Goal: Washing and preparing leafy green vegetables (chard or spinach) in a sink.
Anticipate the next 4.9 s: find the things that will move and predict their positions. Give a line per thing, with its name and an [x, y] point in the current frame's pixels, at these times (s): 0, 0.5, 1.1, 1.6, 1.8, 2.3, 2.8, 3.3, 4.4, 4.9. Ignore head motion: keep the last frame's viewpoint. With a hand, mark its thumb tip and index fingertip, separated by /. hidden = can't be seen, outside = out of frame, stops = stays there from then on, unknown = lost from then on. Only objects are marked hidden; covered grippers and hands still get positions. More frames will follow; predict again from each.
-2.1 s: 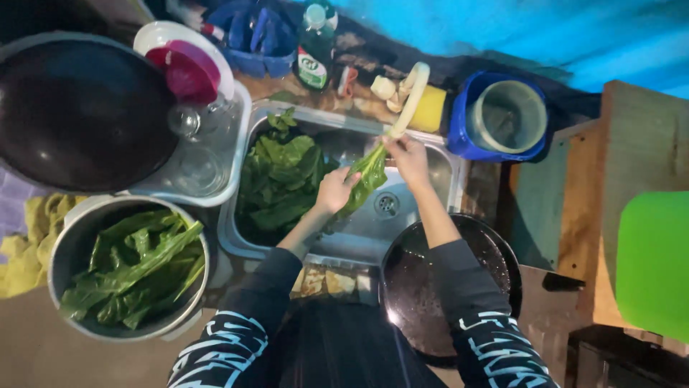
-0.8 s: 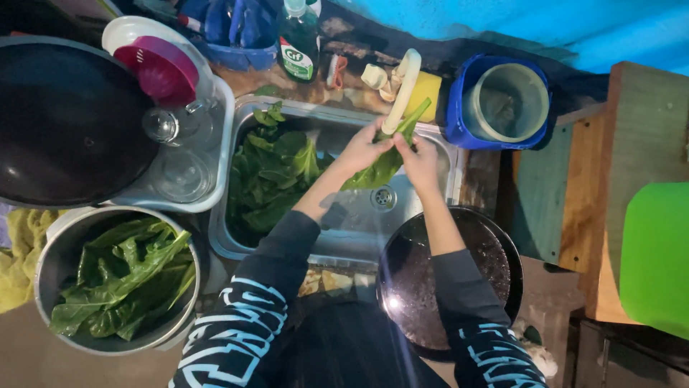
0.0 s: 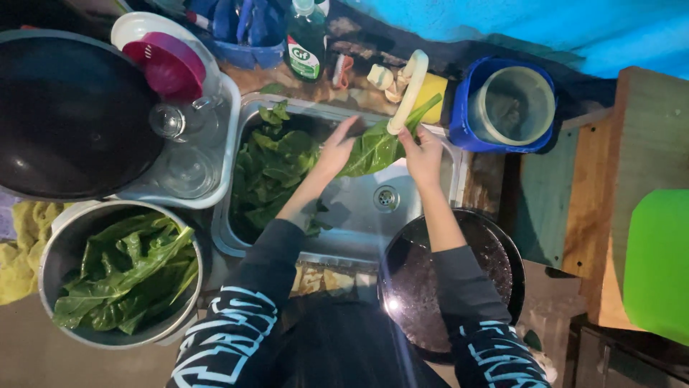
long-stemmed chard leaf: [381, 145] [379, 140] [377, 138] [381, 148] [383, 147] [376, 150] [153, 221] [160, 214] [146, 256] [162, 266]
broad chard leaf: hidden hidden hidden hidden hidden hidden hidden hidden [275, 195] [295, 189]
left hand: [352, 137]/[352, 119] [368, 145]/[364, 141] [372, 129]/[368, 122] [371, 148]/[371, 150] [359, 161]/[359, 164] [331, 178]/[333, 177] [290, 220]/[289, 217] [290, 225]/[289, 220] [290, 228]/[284, 218] [278, 183]/[281, 175]
right hand: [400, 129]/[401, 126] [392, 137]/[387, 134] [381, 155]/[380, 138] [392, 131]/[394, 129] [400, 127]/[401, 121] [392, 139]/[395, 132] [165, 209]/[165, 197] [168, 242]/[157, 210] [147, 247]/[150, 241] [325, 206]/[319, 192]

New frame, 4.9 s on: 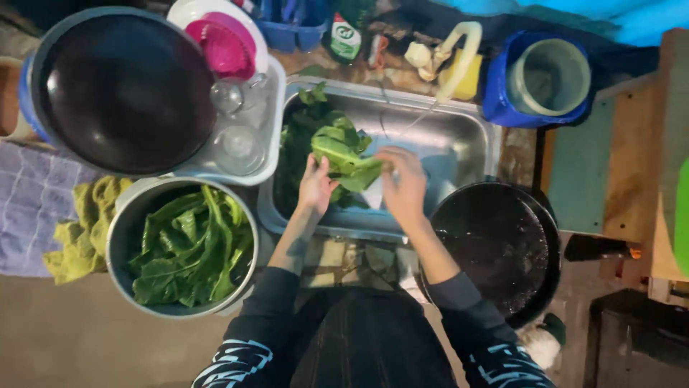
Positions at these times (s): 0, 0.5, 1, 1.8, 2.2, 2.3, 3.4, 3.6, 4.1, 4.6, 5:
broad chard leaf: [347, 160] [387, 150] [422, 134] [417, 129] [418, 128] [417, 142] [410, 134] [407, 142] [398, 127] [397, 135] [396, 128]
left hand: [325, 159]/[325, 151] [367, 174]/[352, 162] [425, 124]/[421, 107] [410, 118]/[413, 115] [415, 129]/[413, 129] [411, 128]/[415, 130] [405, 124]/[414, 120] [400, 125]/[412, 125] [388, 118]/[386, 125] [379, 113]/[385, 121] [371, 106]/[383, 109]
right hand: [384, 170]/[379, 156] [416, 138]/[412, 134] [429, 111]/[425, 102] [434, 136]/[433, 131] [428, 113]/[440, 100] [426, 111]/[429, 106] [440, 107]/[441, 97] [418, 122]/[423, 112] [433, 109]/[427, 104] [415, 119]/[412, 124] [435, 101]/[426, 91]

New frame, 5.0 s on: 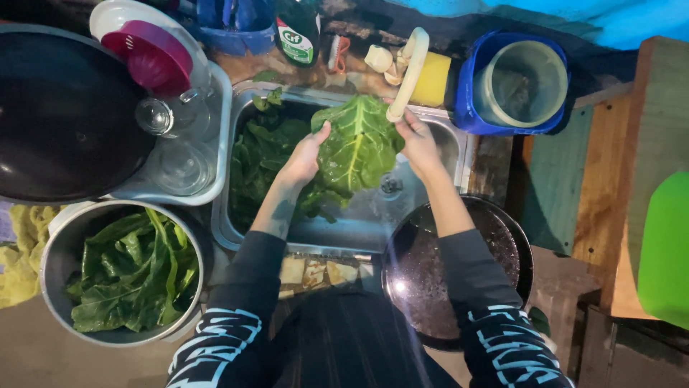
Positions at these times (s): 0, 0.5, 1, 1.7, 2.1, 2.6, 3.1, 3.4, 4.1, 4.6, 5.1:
broad chard leaf: [356, 145] [385, 134] [405, 126] [415, 113] [416, 123] [427, 122] [442, 128] [447, 124] [432, 131] [393, 149] [362, 159]
left hand: [328, 122]/[343, 124] [375, 105]/[374, 111] [392, 128]/[392, 127] [366, 139]/[369, 138] [357, 140]/[362, 124] [352, 123]/[366, 129] [372, 131]/[376, 128] [366, 139]/[373, 117] [366, 151]/[376, 129] [370, 156]/[376, 147] [362, 149]/[364, 144]
right hand: [396, 119]/[390, 107] [390, 124]/[394, 109] [422, 90]/[435, 76] [449, 78]/[461, 65] [456, 103]/[462, 91] [485, 103]/[477, 92] [497, 101]/[498, 93] [507, 100]/[506, 92] [491, 100]/[484, 92] [414, 124]/[437, 103] [371, 165]/[374, 142]

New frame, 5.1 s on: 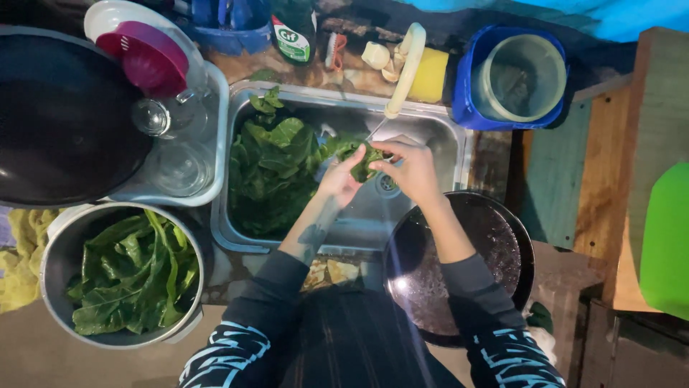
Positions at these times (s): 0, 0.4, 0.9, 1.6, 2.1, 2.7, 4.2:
broad chard leaf: [362, 158] [365, 155] [371, 163] [371, 160] [371, 167] [366, 156] [333, 154]
left hand: [362, 148]/[363, 143] [364, 154]/[352, 136] [373, 159]/[371, 146] [382, 167]/[378, 140] [374, 155]/[371, 150] [363, 149]/[361, 145] [330, 137]/[327, 146]
right hand: [371, 165]/[374, 142] [381, 159]/[380, 145] [382, 158]/[379, 144] [379, 149]/[379, 139] [376, 148]/[377, 139] [384, 132]/[381, 132] [378, 131]/[373, 124]

